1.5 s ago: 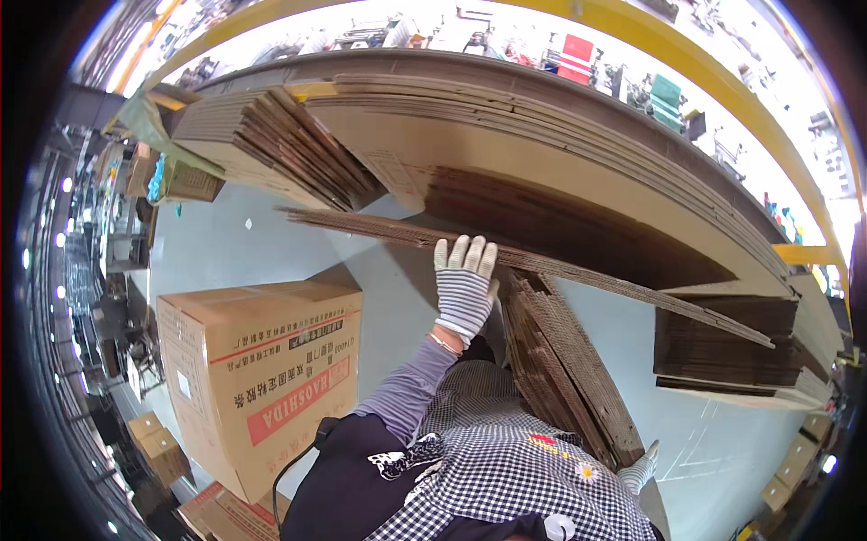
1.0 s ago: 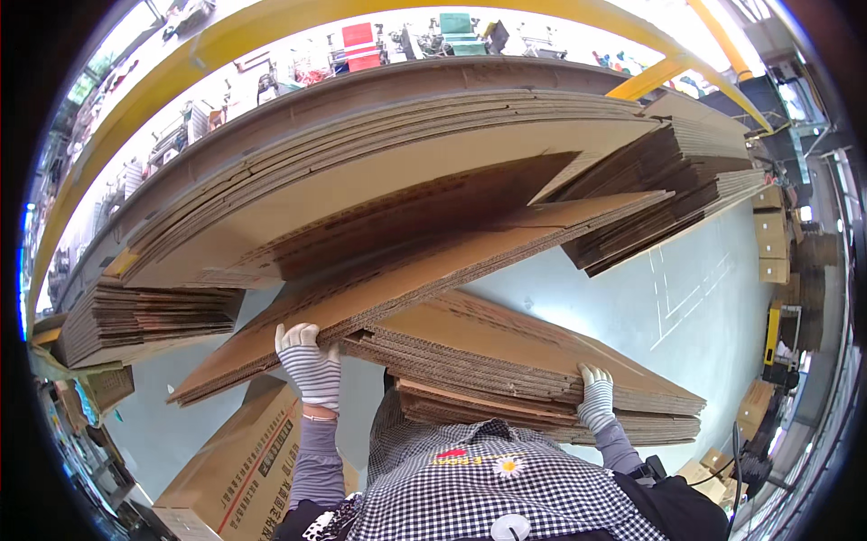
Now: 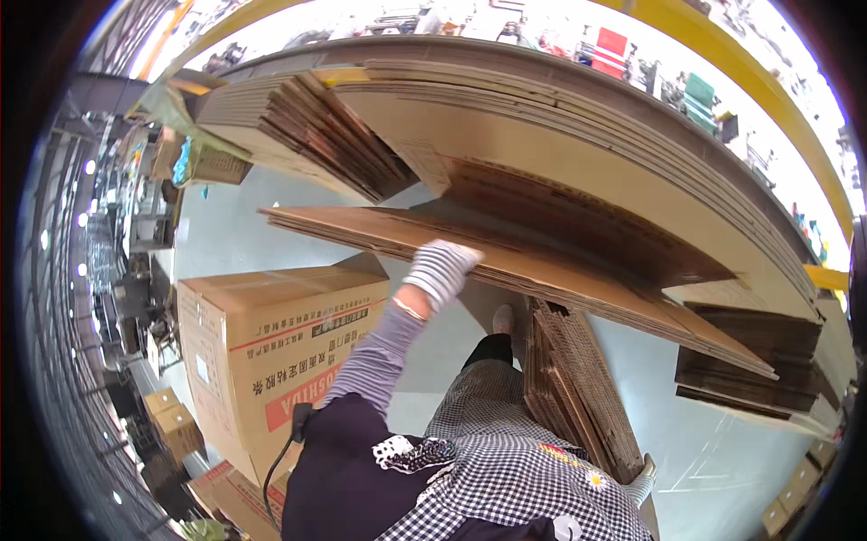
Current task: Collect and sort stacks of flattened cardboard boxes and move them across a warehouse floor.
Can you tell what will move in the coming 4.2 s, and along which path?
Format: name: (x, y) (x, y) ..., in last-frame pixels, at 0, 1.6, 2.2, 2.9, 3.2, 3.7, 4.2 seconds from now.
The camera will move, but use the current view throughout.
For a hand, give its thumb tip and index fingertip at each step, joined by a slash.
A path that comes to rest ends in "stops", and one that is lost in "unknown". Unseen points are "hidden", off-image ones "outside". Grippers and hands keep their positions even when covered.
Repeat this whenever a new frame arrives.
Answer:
thin bundle of flattened cardboard boxes: (508, 264) (301, 202) (296, 179) stops
single flattened printed cardboard box: (562, 196) (562, 196) (562, 196) (577, 221) (583, 232) (585, 281) (585, 297)
left hand: (465, 261)/(468, 258) (272, 199)/(257, 196) (366, 162)/(357, 145) unknown
right hand: (626, 462)/(648, 456) (635, 470)/(657, 456) (635, 460)/(662, 444) (679, 341)/(701, 310) (637, 253)/(644, 219) (617, 314)/(622, 294) (611, 323)/(622, 307)

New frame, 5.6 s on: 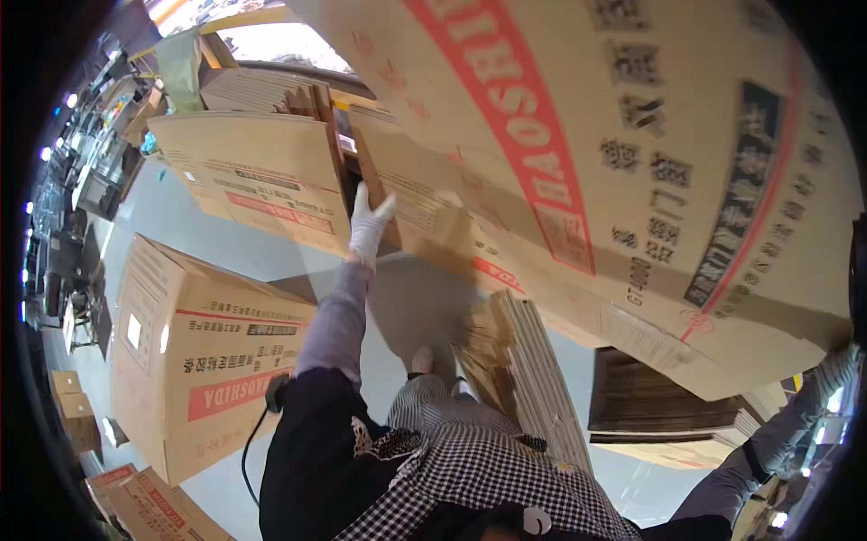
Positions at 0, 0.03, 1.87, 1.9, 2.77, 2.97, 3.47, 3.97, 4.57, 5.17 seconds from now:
thick stack of flattened cardboard boxes: (522, 372) (522, 372) (522, 372) (522, 372) (522, 372) (522, 372) (522, 372) (514, 435) (524, 424) (520, 413)
single flattened printed cardboard box: (610, 162) (630, 167) hidden hidden (749, 124) (642, 241) (602, 211) (621, 184) (555, 272) (555, 272)
left hand: (380, 204)/(361, 191) (384, 188)/(368, 174) unknown

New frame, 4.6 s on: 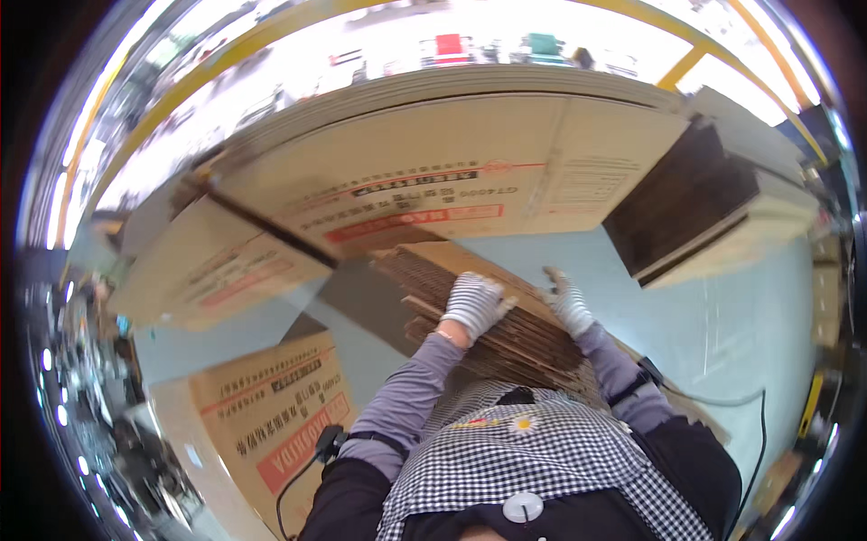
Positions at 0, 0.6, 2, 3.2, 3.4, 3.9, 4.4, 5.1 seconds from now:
thick stack of flattened cardboard boxes: (508, 331) (492, 323) (533, 301) (517, 300) stops
single flattened printed cardboard box: (447, 169) (447, 169) (496, 226) (482, 205) (464, 185) (433, 180) (409, 201) (455, 202)
left hand: (513, 301)/(493, 299) (521, 294)/(499, 296) (525, 281)/(508, 283) (504, 238)/(503, 208) (486, 213)/(483, 212) (463, 212)/(453, 214) (544, 200)/(549, 198) (333, 294)/(331, 274)
right hand: (535, 291)/(545, 271) (514, 131)/(510, 94) (639, 250)/(643, 232) (569, 195)/(563, 179) (558, 161)/(562, 152) (526, 115)/(527, 96) (383, 150)/(386, 141) (411, 145)/(419, 137)

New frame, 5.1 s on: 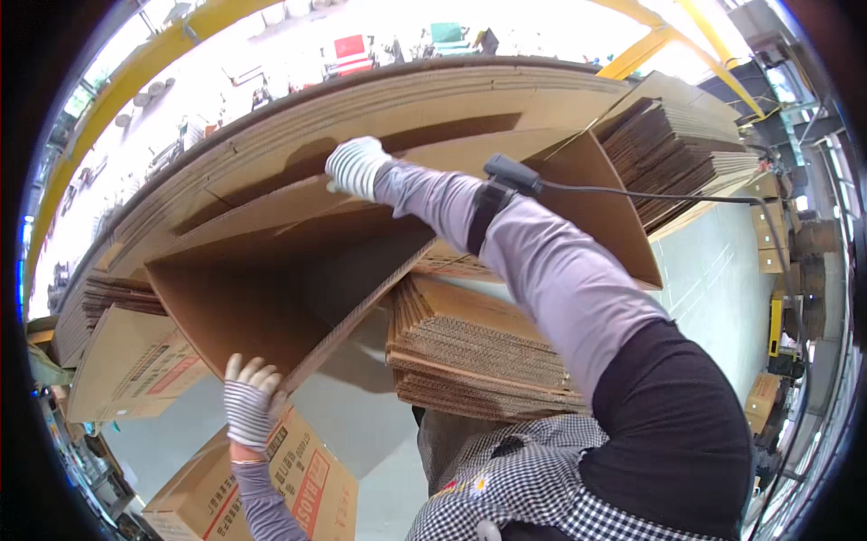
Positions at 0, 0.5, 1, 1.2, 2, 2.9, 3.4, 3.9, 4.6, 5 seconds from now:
thick stack of flattened cardboard boxes: (488, 354) (488, 354) (488, 354) (488, 354) (531, 359) (547, 360) (500, 349) (458, 326) (387, 335) (335, 312)
single flattened printed cardboard box: (393, 243) (440, 187) (409, 192) (400, 196) (414, 225) (414, 225) (414, 225) (414, 225) (416, 222) (359, 226)
left hand: (288, 398)/(278, 378) (295, 232)/(268, 192) (292, 171)/(273, 151) (321, 171)/(293, 143) (517, 401)/(546, 349) (545, 343)/(511, 332) (459, 335)/(430, 335) (288, 301)/(278, 314) (451, 291)/(427, 297) (417, 258)/(395, 264)
right hand: (330, 193)/(338, 179) (350, 212)/(338, 172) (544, 123)/(542, 89) (566, 120)/(562, 89) (603, 357)/(615, 310) (608, 405)/(612, 360) (583, 389)/(568, 339) (470, 381)/(430, 327) (506, 165)/(496, 129) (483, 173)/(480, 163)

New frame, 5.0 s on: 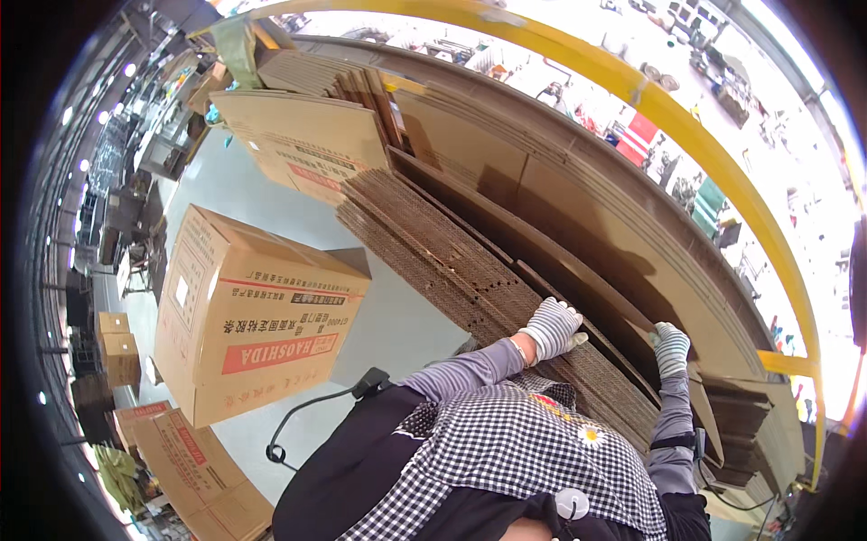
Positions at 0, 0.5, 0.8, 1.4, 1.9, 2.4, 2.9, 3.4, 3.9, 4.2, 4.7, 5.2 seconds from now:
thin bundle of flattened cardboard boxes: (301, 142) (301, 142) (301, 142) (301, 142) (308, 154) (278, 173) (266, 206) (363, 291) (527, 402) (559, 381) (463, 316) (362, 265)
thick stack of flattened cardboard boxes: (494, 298) (545, 233) (530, 223) (587, 270) stops
left hand: (585, 338)/(570, 326) (510, 285)/(503, 250) (467, 291)/(454, 272) (443, 335)/(437, 325) (336, 360)/(330, 354) (343, 351)/(341, 350) (336, 384)/(335, 375) (308, 340)/(294, 311) (426, 354)/(437, 332) (513, 340)/(518, 325) (438, 343)/(433, 331) (235, 419)/(232, 425)
right hand: (652, 336)/(657, 329) (637, 256)/(647, 236) (593, 260)/(611, 226) (575, 217)/(582, 193) (386, 120)/(391, 95) (332, 169)/(339, 159) (310, 210)/(315, 197) (505, 366)/(507, 351) (589, 443)/(597, 424) (657, 424)/(662, 411) (570, 331)/(583, 303) (305, 279)/(290, 256)

